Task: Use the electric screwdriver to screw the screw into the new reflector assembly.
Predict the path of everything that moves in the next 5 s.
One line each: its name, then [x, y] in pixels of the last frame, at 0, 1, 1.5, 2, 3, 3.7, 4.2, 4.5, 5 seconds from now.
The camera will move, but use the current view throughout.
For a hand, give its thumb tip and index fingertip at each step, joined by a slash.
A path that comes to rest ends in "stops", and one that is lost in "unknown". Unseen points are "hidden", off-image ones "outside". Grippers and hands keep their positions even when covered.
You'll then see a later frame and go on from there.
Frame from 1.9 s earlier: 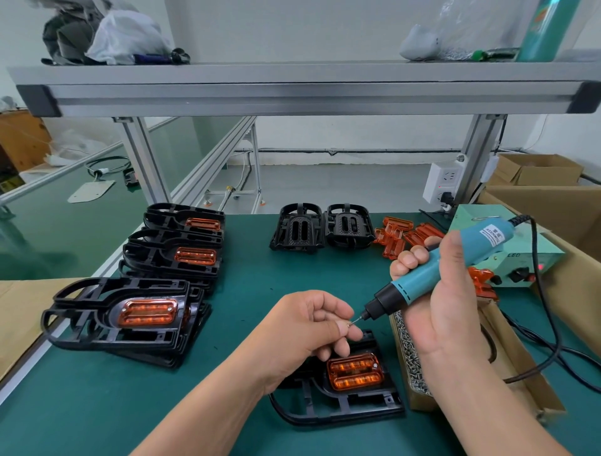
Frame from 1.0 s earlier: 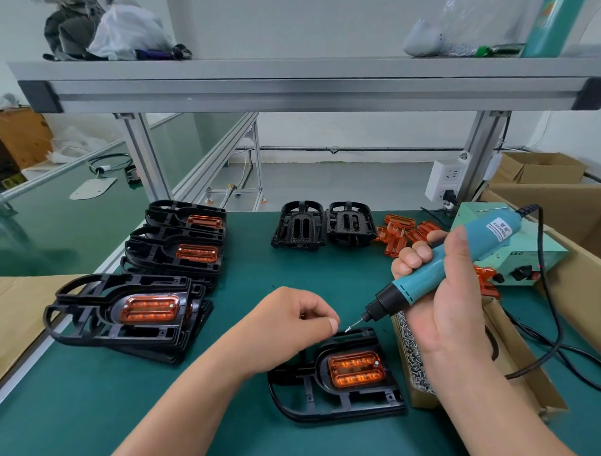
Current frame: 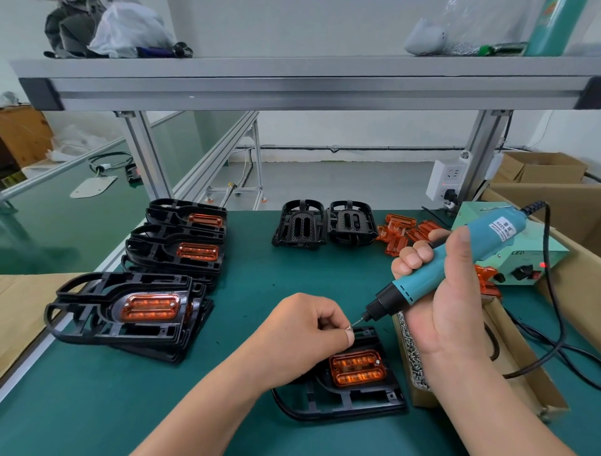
teal electric screwdriver: [444, 262] [402, 270] [371, 265] [346, 269] [353, 265] [354, 275] [359, 274] [358, 274] [397, 236]
small silver screw: [349, 327] [332, 369] [329, 373] hidden hidden hidden hidden hidden hidden
left hand: [350, 334]/[345, 338] [328, 338]/[317, 339] [329, 340]/[315, 341] [325, 341]/[311, 340] [325, 341]/[309, 352] [324, 335]/[302, 336] [323, 338]/[303, 336] stops
right hand: [453, 228]/[430, 239] [388, 255]/[372, 258] [345, 266]/[332, 264] [304, 279]/[312, 285] [309, 274]/[320, 285] [312, 282]/[313, 280] [316, 275]/[319, 280] [312, 277]/[317, 285] [349, 241]/[354, 245]

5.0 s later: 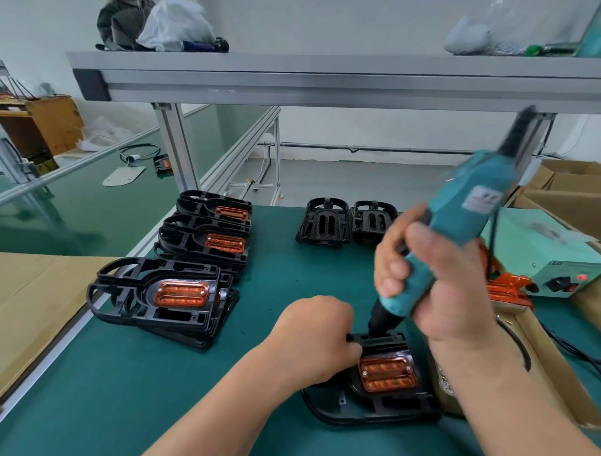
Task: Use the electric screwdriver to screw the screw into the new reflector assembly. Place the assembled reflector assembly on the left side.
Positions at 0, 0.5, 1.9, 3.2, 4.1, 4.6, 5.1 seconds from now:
teal electric screwdriver: [443, 237] [503, 261] [490, 267] [486, 269] [485, 271] [485, 271] [495, 272]
black base with orange reflector: [371, 384] [370, 381] [157, 290] stops
black plastic base: [325, 221] [325, 221] [325, 221] [325, 221] [328, 218] [329, 227] [340, 254]
left hand: [351, 340]/[331, 335] [353, 339]/[344, 334] [152, 247]/[168, 236] [327, 251]/[314, 271] [319, 199]/[309, 220] [319, 213]/[300, 224] [314, 232]/[318, 242]
right hand: [393, 239]/[394, 244] [495, 228]/[485, 239] [483, 236]/[474, 246] [479, 236]/[469, 246] [480, 239]/[466, 247] [481, 238]/[469, 246] [489, 238]/[481, 247]

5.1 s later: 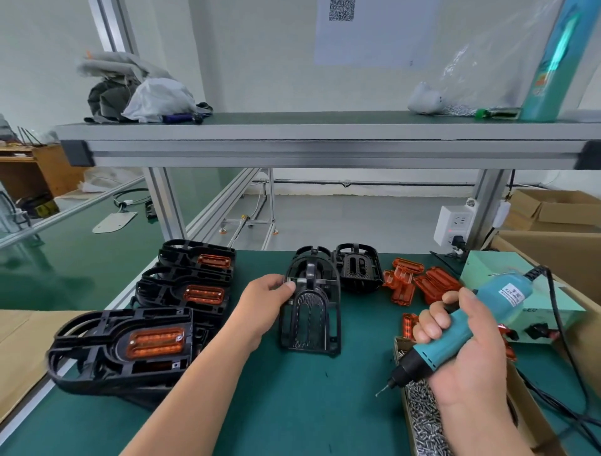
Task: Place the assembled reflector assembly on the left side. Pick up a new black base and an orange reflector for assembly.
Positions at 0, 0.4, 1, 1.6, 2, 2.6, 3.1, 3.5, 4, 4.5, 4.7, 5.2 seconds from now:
teal electric screwdriver: [462, 327] [474, 328] [466, 329] [472, 329] [506, 325] [502, 328] [499, 328] [487, 327] stops
black plastic base: [312, 308] [287, 376] [320, 386] [326, 399] [327, 418] stops
orange reflector: [410, 325] [410, 325] [410, 325] [410, 325] [410, 325] [414, 328] [382, 313] [333, 384] [339, 392] [349, 365] [348, 365] [346, 347]
left hand: [291, 282]/[295, 292] [270, 349]/[286, 340] [281, 353]/[306, 348] [326, 367]/[315, 350] [321, 327]/[319, 340] [416, 329]/[395, 321] [370, 302]/[359, 320] [327, 362]/[323, 370] [337, 369]/[325, 376] [340, 349]/[334, 362] [339, 349]/[335, 361] [337, 340]/[321, 354]
right hand: [455, 291]/[446, 301] [470, 291]/[463, 304] [457, 293]/[453, 306] [465, 291]/[459, 304] [507, 292]/[497, 303] [501, 292]/[492, 304] [498, 292]/[489, 303] [482, 292]/[473, 305] stops

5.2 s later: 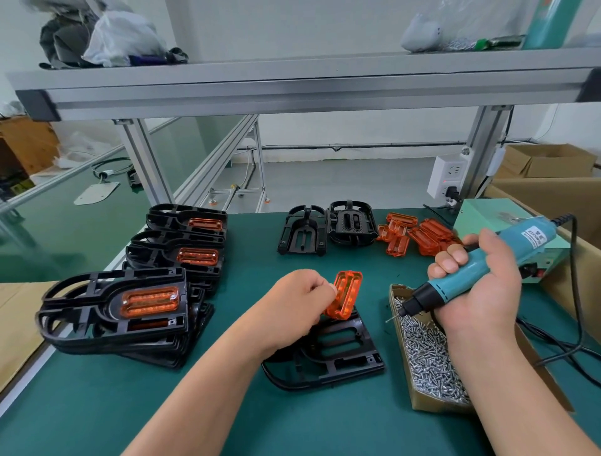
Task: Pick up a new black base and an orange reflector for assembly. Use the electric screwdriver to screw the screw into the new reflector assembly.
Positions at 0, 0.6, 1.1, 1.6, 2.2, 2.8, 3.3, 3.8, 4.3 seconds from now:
black plastic base: [325, 352] [325, 352] [325, 352] [325, 352] [325, 352] [325, 352] [328, 365] stops
orange reflector: [344, 294] [339, 289] [341, 309] [348, 325] [338, 338] [350, 338] [351, 353] [343, 357] [343, 357]
left hand: [334, 288]/[319, 303] [323, 293]/[336, 289] [317, 299]/[338, 287] [337, 313]/[331, 313] [333, 324]/[326, 324] [341, 327]/[337, 332] [349, 343]/[344, 341] [338, 296]/[349, 304] [342, 298]/[343, 310]

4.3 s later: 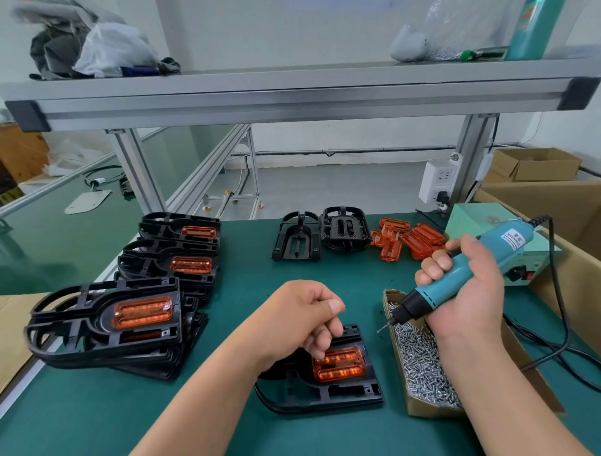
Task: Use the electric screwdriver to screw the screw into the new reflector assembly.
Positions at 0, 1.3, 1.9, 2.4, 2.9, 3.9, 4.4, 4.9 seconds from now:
teal electric screwdriver: [463, 270] [457, 271] [431, 261] [447, 267] [455, 267] [447, 270] stops
small silver screw: hidden hidden hidden hidden [351, 318] [361, 331] stops
left hand: [336, 305]/[338, 316] [351, 313]/[348, 322] [347, 313]/[350, 317] [343, 314]/[353, 312] [341, 318]/[356, 318] [352, 334]/[363, 328] stops
right hand: [456, 239]/[449, 250] [449, 238]/[442, 250] [420, 226]/[416, 238] [441, 233]/[434, 245] [451, 232]/[441, 244] [449, 233]/[434, 247] [449, 234]/[434, 248] [443, 235]/[429, 248]

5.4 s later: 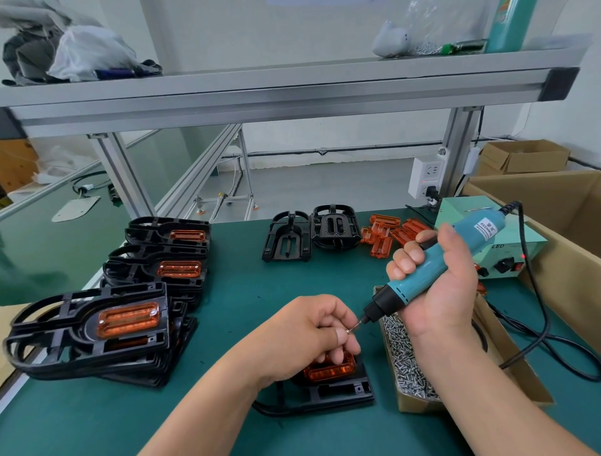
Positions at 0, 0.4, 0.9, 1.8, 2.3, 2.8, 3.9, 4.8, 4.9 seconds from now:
teal electric screwdriver: [436, 263] [434, 263] [432, 264] [432, 265] [423, 264] [413, 263] [380, 265] [344, 261] [348, 260]
small silver screw: [349, 331] [350, 331] [348, 330] [352, 331] [349, 344] [349, 354] hidden hidden hidden
left hand: [337, 333]/[351, 327] [340, 334]/[352, 327] [340, 333]/[351, 326] [347, 334]/[351, 339] [329, 328]/[335, 329] [330, 340]/[336, 342] [326, 334]/[333, 342] [327, 356]/[320, 356] [327, 357]/[327, 355]
right hand: [434, 228]/[420, 242] [433, 228]/[420, 242] [434, 226]/[417, 243] [434, 228]/[416, 244] [416, 228]/[404, 245] [392, 235]/[387, 250] [354, 262]/[340, 264] [313, 269]/[313, 266] [319, 265]/[317, 262]

